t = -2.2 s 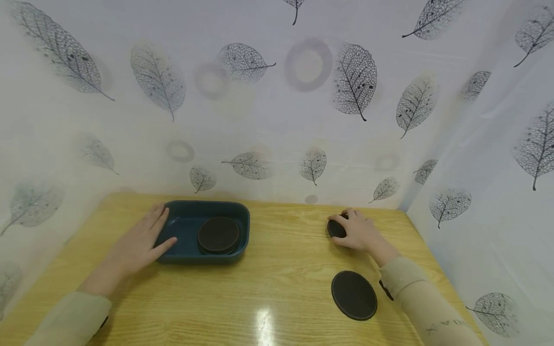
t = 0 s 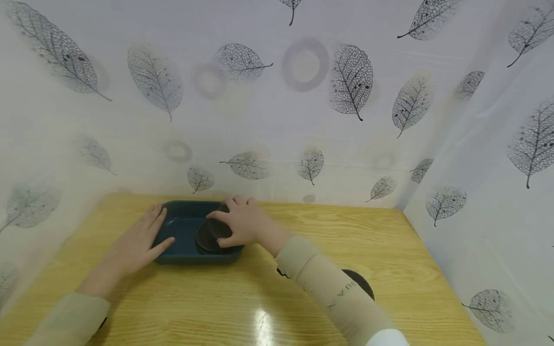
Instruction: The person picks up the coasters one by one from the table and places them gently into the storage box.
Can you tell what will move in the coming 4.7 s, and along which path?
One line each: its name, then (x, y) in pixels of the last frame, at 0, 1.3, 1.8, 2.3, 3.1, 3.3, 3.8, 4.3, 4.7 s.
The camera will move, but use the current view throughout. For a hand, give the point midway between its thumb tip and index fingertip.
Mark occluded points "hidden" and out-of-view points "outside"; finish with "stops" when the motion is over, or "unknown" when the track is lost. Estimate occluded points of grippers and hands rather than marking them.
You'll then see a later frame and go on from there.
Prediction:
right hand: (211, 229) (209, 235) (230, 238) (262, 247) (316, 266) (325, 270) (335, 283) (334, 291) (334, 292)

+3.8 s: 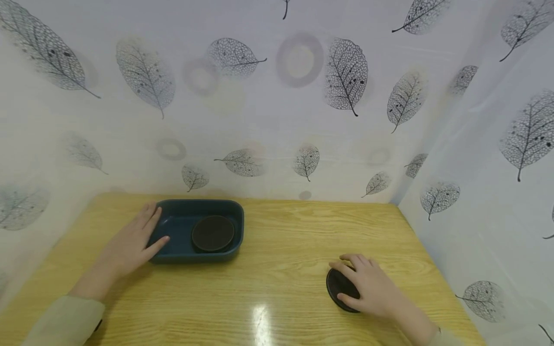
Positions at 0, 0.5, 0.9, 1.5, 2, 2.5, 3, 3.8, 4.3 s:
round black coaster: (348, 289) (347, 288) (347, 287) (340, 283) (322, 264) (300, 246) (275, 230) (235, 218) (213, 222)
right hand: (331, 279) (331, 287) (331, 288) (326, 284) (311, 266) (290, 247) (265, 232) (226, 220) (204, 225)

